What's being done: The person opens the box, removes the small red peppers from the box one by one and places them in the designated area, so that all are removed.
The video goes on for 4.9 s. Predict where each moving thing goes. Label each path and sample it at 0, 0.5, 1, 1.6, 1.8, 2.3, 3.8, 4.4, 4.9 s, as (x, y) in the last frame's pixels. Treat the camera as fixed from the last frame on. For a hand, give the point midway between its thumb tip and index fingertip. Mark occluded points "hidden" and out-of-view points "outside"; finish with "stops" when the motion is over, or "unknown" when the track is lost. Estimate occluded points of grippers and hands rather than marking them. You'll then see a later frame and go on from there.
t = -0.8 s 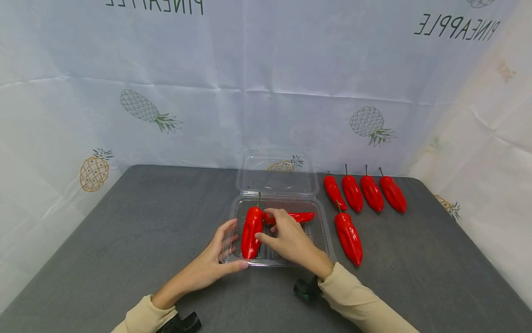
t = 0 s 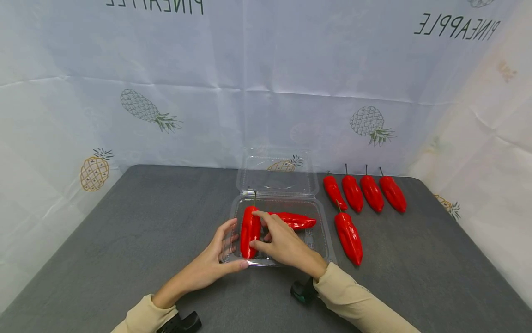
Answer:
red pepper: (250, 232) (252, 232) (255, 232) (257, 234) (260, 235) (273, 242) (278, 232) (286, 225) (304, 218)
right hand: (252, 231) (247, 238) (252, 238) (261, 241) (264, 240) (272, 244) (274, 235) (286, 225) (301, 214)

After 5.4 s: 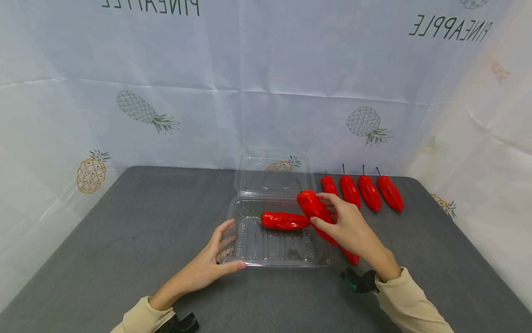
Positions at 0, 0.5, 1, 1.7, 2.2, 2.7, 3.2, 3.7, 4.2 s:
red pepper: (318, 216) (336, 215) (350, 214) (366, 217) (367, 222) (366, 228) (366, 232) stops
right hand: (317, 210) (336, 209) (349, 207) (367, 211) (370, 216) (369, 221) stops

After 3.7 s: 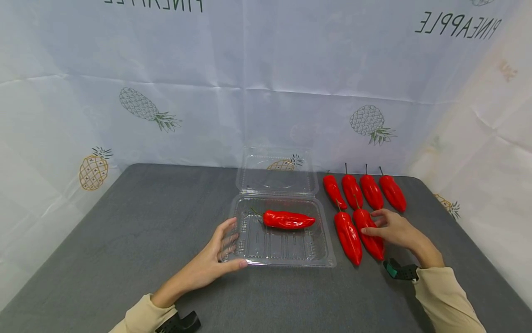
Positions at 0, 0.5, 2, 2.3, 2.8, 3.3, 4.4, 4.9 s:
right hand: (371, 226) (370, 224) (357, 215) (350, 215) (338, 215) (318, 214) (288, 223) (285, 228)

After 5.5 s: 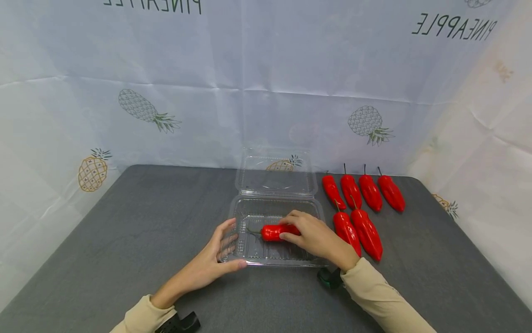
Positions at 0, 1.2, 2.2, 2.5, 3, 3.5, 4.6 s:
red pepper: (284, 232) (285, 238) (286, 225) (288, 222) (295, 217) (302, 214) (323, 214)
right hand: (280, 235) (278, 241) (279, 228) (282, 222) (290, 217) (299, 213) (321, 211)

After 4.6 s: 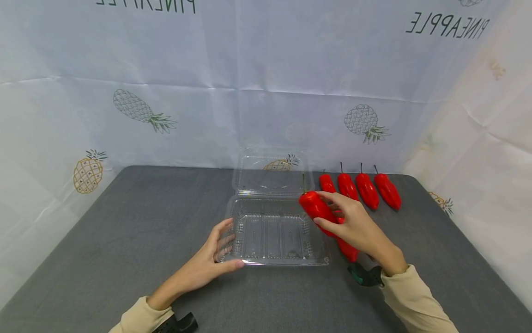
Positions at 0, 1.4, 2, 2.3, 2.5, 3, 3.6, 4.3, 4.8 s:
red pepper: (320, 213) (354, 208) (378, 210) (383, 213) (385, 217) (387, 221) (389, 226) (390, 230) (390, 231)
right hand: (317, 209) (352, 202) (374, 201) (379, 203) (382, 206) (387, 214) (390, 219) stops

